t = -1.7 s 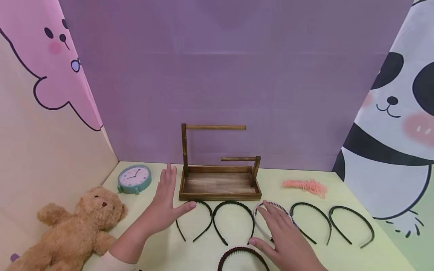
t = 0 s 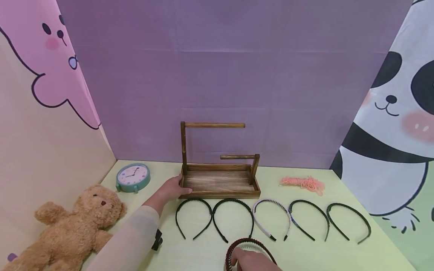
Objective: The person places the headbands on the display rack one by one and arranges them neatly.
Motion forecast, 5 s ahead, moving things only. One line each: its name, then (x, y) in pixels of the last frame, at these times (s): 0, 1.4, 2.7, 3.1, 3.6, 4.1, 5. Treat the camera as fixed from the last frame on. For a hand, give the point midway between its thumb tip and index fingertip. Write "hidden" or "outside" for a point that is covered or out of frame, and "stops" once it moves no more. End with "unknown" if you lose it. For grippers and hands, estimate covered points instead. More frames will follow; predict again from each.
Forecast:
dark red headband: hidden (225, 150) (250, 154) stops

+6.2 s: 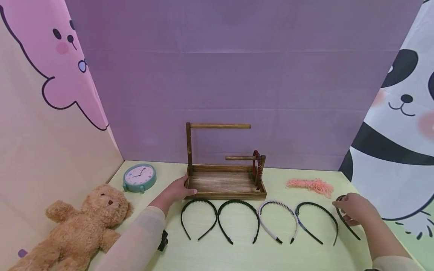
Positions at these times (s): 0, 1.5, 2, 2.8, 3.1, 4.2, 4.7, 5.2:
dark grey toothed headband: (340, 200) (254, 138) (223, 148) (239, 159) stops
blue patterned headband: (313, 204) (313, 204) (313, 204) (313, 204) (313, 204) (313, 204) (313, 204) (298, 207)
right hand: (340, 203) (265, 161) (238, 166) (247, 170) (250, 172) (277, 187) (302, 201) (305, 211)

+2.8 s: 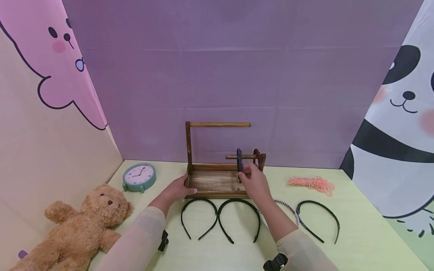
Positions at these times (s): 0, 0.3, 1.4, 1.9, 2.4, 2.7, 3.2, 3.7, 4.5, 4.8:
blue patterned headband: (314, 202) (314, 202) (314, 202) (314, 202) (300, 209) (303, 209) (301, 192) (291, 164) (271, 121) (262, 116)
right hand: (248, 169) (250, 171) (278, 186) (303, 200) (305, 210) (308, 210) (309, 197) (301, 174) (284, 133) (275, 129)

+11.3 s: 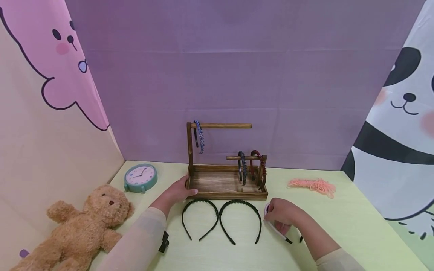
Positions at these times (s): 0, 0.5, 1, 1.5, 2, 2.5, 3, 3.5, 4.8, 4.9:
pale pink headband: (267, 208) (275, 193) (281, 178) (280, 161) (280, 144) (276, 131) (266, 121) (252, 119) (215, 131) (215, 131)
right hand: (273, 213) (281, 198) (287, 183) (287, 171) (288, 158) (283, 147) (274, 137) (260, 134) (226, 142) (226, 142)

